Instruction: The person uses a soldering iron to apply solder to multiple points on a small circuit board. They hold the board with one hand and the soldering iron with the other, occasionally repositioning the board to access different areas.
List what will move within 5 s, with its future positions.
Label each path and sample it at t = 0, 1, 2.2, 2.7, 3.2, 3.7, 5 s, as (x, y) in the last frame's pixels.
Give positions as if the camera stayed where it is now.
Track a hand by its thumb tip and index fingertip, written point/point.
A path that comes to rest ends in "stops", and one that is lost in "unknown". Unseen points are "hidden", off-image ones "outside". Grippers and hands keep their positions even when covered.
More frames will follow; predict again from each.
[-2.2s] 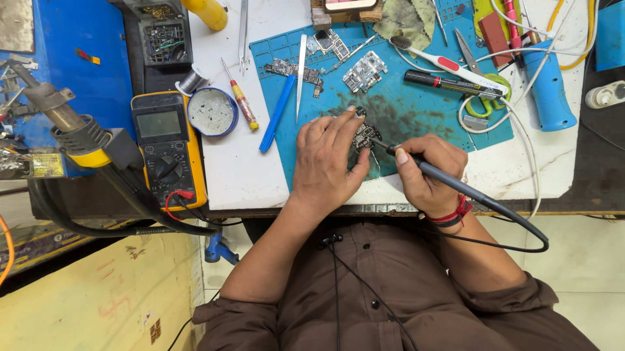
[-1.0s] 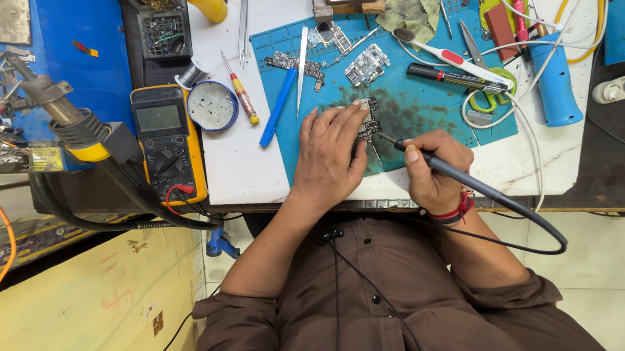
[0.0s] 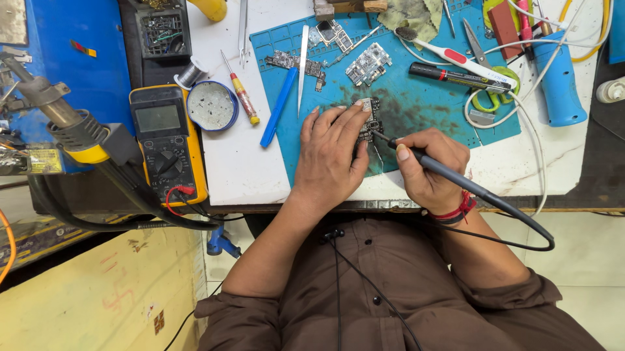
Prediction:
right hand: (400, 145)/(403, 143) (400, 144)/(403, 144) (402, 143)/(404, 143) (402, 143)/(404, 143) (409, 138)/(414, 128) (417, 133)/(423, 118) (403, 143)/(407, 140)

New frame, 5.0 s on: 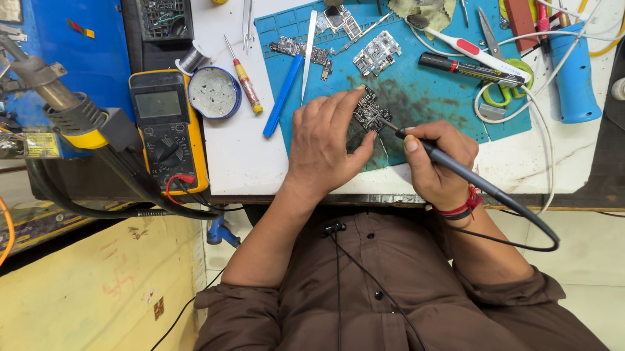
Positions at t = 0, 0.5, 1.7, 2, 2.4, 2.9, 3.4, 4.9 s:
grey soldering iron: (454, 167) (449, 166) (448, 166) (446, 169) (442, 170) (441, 171) (440, 169) (356, 66)
left hand: (371, 136)/(359, 87) (372, 137)/(360, 88) (371, 137)/(361, 90) (371, 136)/(361, 89) (371, 137)/(361, 90) (371, 137)/(362, 89) (371, 137)/(362, 89) (366, 128)/(350, 103)
right hand: (408, 137)/(413, 133) (404, 134)/(411, 131) (403, 132)/(409, 129) (402, 137)/(407, 133) (394, 140)/(400, 135) (393, 141)/(399, 135) (394, 140)/(398, 136) (339, 48)/(340, 9)

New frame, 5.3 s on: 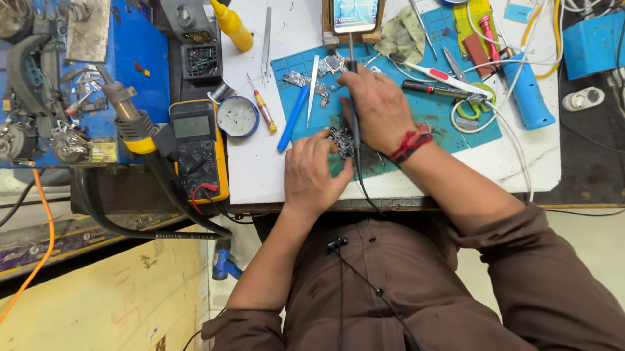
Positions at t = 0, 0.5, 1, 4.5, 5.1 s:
grey soldering iron: (354, 112) (424, 113) (423, 143) hidden (164, 40)
small dark circuit board: (341, 139) hidden hidden (308, 87) (308, 87)
circuit board with long thin arm: (333, 63) (333, 63) (342, 69) hidden (359, 134)
black and yellow hot air gun: (139, 138) (139, 138) (139, 138) (143, 141) (318, 128)
blue tweezers: (293, 119) (274, 118) hidden (272, 124) (272, 124)
left hand: (348, 162)/(332, 150) (340, 105)/(329, 79) (342, 87)/(331, 70) (193, 188)/(171, 194) (287, 205)/(267, 190)
right hand: (345, 99)/(343, 79) (405, 86)/(428, 66) (390, 132)/(405, 111) unknown

